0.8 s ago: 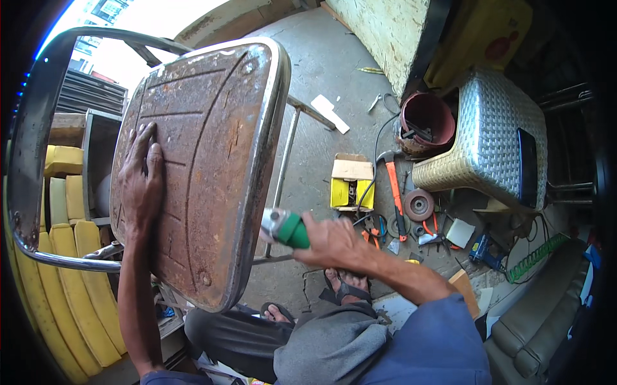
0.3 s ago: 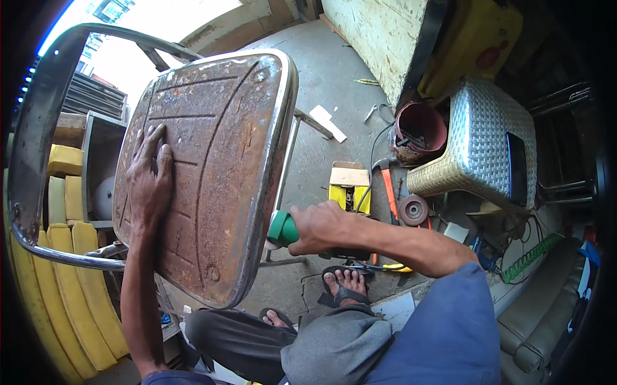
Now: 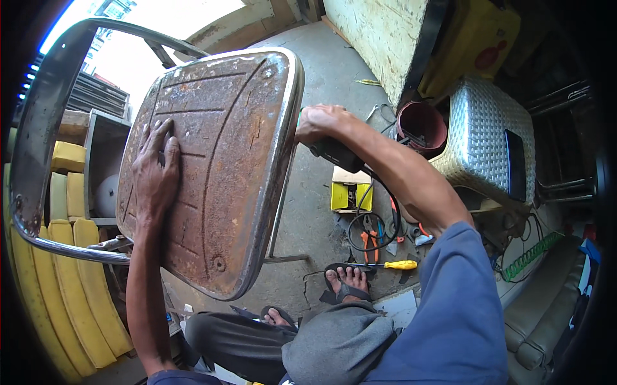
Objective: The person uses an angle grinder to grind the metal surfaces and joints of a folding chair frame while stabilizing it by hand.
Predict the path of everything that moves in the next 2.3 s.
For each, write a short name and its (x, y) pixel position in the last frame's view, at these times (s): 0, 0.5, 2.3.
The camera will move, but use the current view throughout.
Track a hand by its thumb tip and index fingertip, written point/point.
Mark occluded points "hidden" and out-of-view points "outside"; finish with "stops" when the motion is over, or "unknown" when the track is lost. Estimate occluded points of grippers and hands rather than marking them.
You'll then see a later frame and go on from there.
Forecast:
green angle grinder: (323, 142) (320, 159) (319, 218)
right hand: (297, 144)/(313, 136) (298, 163)/(317, 142) (310, 200)/(313, 196)

